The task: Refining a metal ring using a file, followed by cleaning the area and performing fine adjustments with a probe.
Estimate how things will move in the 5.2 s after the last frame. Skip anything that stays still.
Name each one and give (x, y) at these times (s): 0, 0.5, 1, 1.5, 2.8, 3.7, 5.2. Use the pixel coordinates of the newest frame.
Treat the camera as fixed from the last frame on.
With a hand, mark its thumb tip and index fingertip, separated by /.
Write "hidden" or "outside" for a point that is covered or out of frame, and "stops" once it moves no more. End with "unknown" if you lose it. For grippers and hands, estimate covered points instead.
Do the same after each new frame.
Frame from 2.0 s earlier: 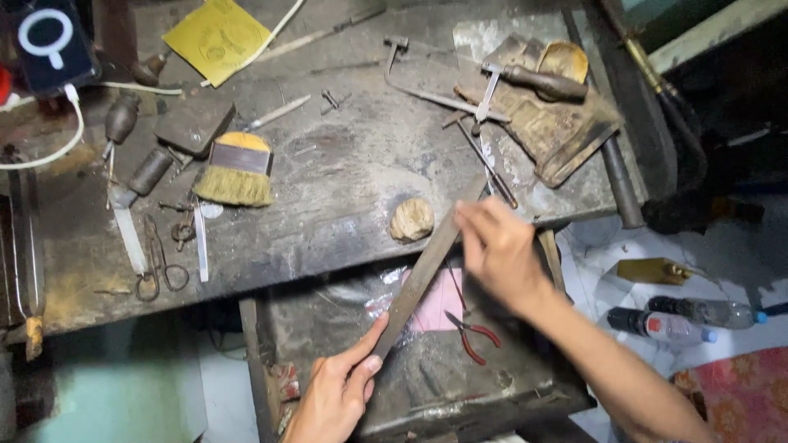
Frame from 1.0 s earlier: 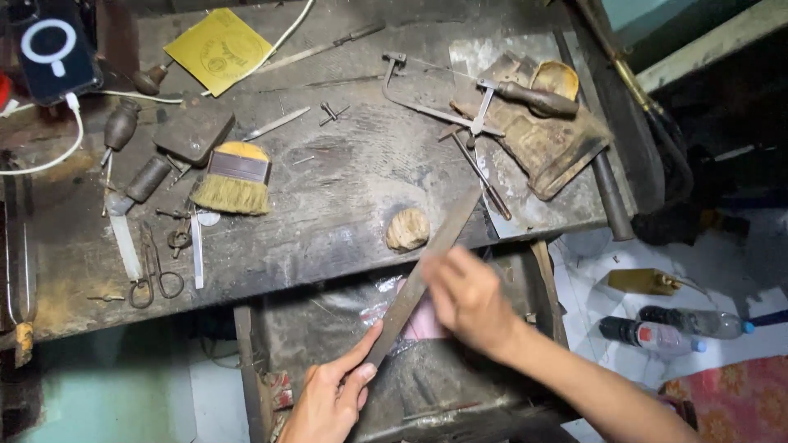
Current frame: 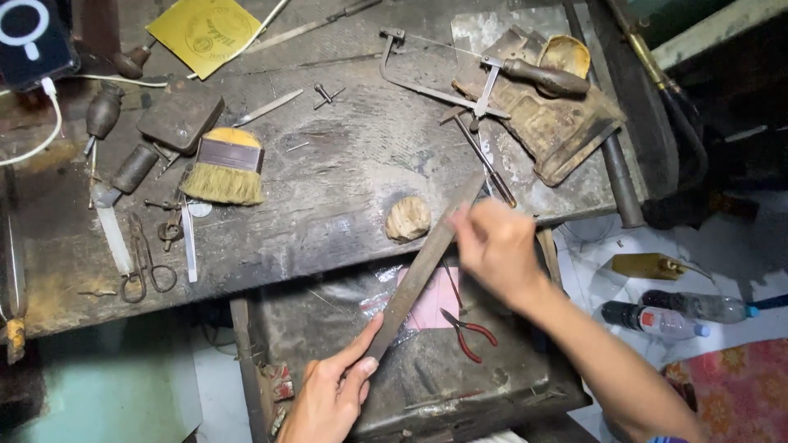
large flat metal file: (417, 276) (418, 277) (415, 278) (413, 279) (410, 322) (404, 321) (382, 337)
silver metal ring: hidden hidden hidden (466, 214) (506, 280) (433, 264) (361, 237)
left hand: (366, 362)/(382, 315) (366, 362)/(382, 314) (365, 362)/(380, 315) (363, 360)/(371, 342) (334, 378)/(341, 370) (425, 286)/(417, 263) (366, 247)/(357, 237)
right hand: (458, 230)/(463, 258) (426, 262)/(433, 271) (433, 248)/(440, 270) (469, 223)/(468, 212) (516, 291)/(509, 268) (439, 273)/(447, 251) (423, 340)/(419, 328)

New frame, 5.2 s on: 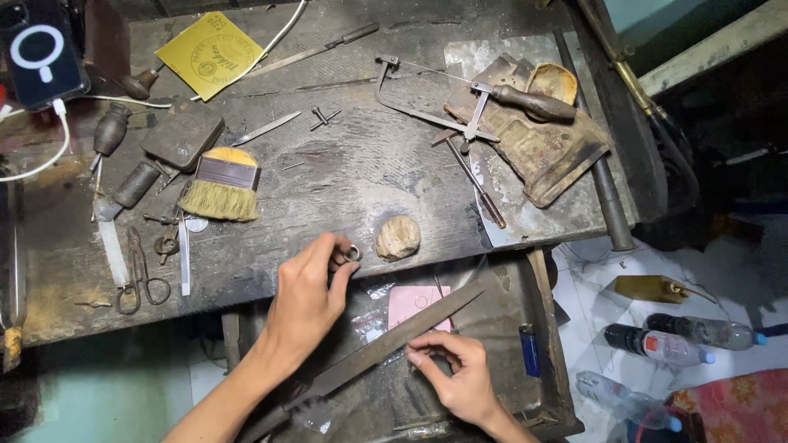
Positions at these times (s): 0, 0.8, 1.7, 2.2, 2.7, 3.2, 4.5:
large flat metal file: (369, 354) (432, 321) (385, 362) (484, 357) (513, 338) stops
small slender pointed file: (266, 128) (266, 128) (266, 128) (266, 128) (266, 128) (266, 128) (452, 325)
left hand: (355, 264)/(346, 254) (359, 327)/(414, 303) (337, 398)/(339, 368) (348, 375)/(352, 346) (353, 355)/(353, 326) (396, 358)/(395, 332) (442, 331)/(441, 329)
right hand: (410, 358)/(407, 346) (374, 421)/(344, 396) (381, 362)/(393, 348) (481, 374)/(483, 337) (512, 358)/(514, 323) (466, 342)/(449, 326) (441, 355)/(450, 322)

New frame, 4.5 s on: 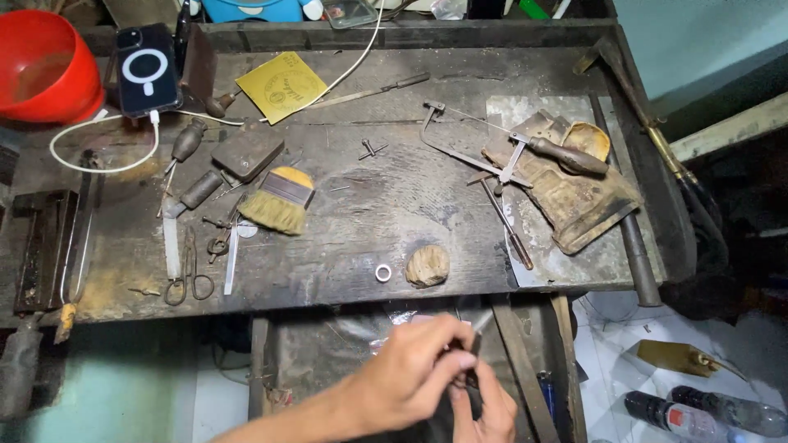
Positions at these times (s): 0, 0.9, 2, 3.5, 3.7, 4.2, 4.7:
silver metal ring: (383, 273) (447, 253) stops
small slender pointed file: (473, 351) (466, 305) (458, 290) (457, 291) (442, 244) stops
left hand: (467, 350)/(465, 349) (450, 259)/(451, 249) (446, 250)/(446, 226) (441, 251)/(430, 217) stops
right hand: (457, 383)/(468, 352) (484, 361)/(484, 338) (474, 347)/(474, 324) (472, 337)/(470, 316) (458, 301)/(457, 281) (457, 294)/(456, 275) (455, 294)/(454, 273)

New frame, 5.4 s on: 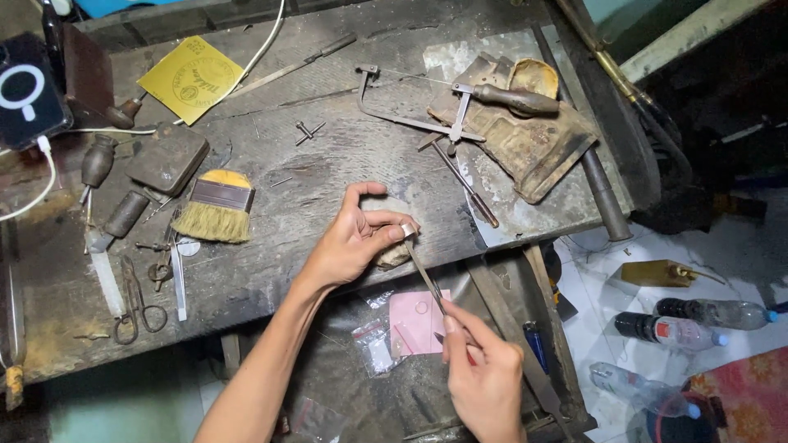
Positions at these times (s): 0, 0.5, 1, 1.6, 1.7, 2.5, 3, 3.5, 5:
small slender pointed file: (424, 271) (424, 274) (426, 275) (404, 231) (397, 218) (418, 256) (406, 232) (401, 218) (419, 259)
right hand: (447, 323)/(442, 297) (446, 326)/(442, 298) (443, 322)/(439, 296) (426, 287)/(423, 266) (422, 277)/(418, 255) (435, 300)/(431, 275) (430, 290)/(422, 267) (425, 279)/(416, 254) (438, 303)/(428, 282)

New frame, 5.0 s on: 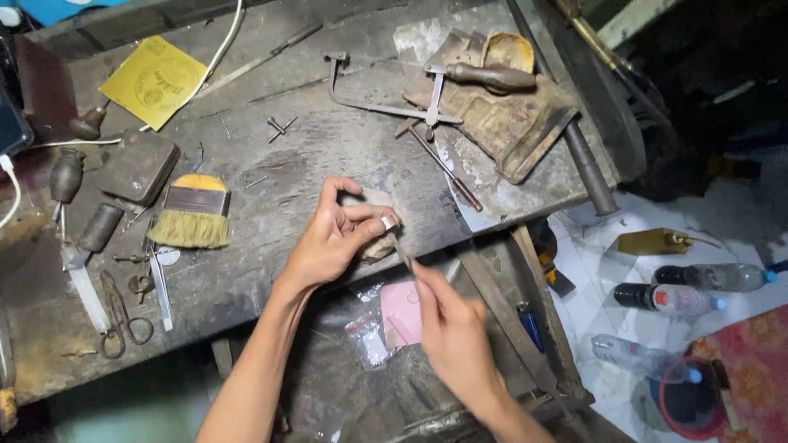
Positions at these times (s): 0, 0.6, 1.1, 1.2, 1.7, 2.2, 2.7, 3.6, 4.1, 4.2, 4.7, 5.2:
small slender pointed file: (400, 249) (408, 265) (408, 260) (395, 238) (384, 223) (390, 232) (408, 261) (411, 267) (408, 264) (399, 244) (385, 225) (372, 211)
left hand: (379, 223)/(359, 199) (379, 224)/(358, 202) (379, 224)/(355, 205) (379, 223)/(357, 205) (378, 222)/(357, 206) (378, 224)/(356, 197) (380, 231)/(357, 202) (376, 227)/(350, 206) (376, 226)/(347, 208) stops
right hand: (421, 291)/(411, 271) (433, 310)/(421, 289) (433, 307)/(423, 283) (414, 277)/(406, 257) (412, 274)/(404, 256) (424, 276)/(409, 249) (434, 307)/(423, 283) (436, 309)/(427, 284) (437, 309)/(424, 287) (419, 286)/(410, 264) (415, 271)/(404, 255) (410, 262)/(400, 242)

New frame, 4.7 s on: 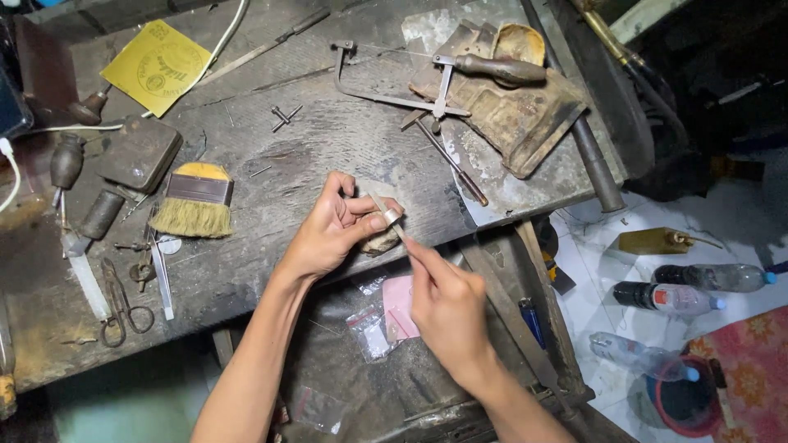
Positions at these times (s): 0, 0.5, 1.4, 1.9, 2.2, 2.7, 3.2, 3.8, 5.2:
small slender pointed file: (389, 217) (376, 201) (386, 211) (379, 206) (412, 251) (406, 239) (388, 214) (394, 232) (412, 254)
right hand: (419, 264)/(408, 247) (413, 255)/(404, 234) (418, 259)/(409, 241) (416, 255)/(408, 234) (439, 297)/(430, 271) (432, 284)/(421, 260) (414, 266)/(406, 240) (416, 284)/(406, 255) (436, 303)/(426, 274)

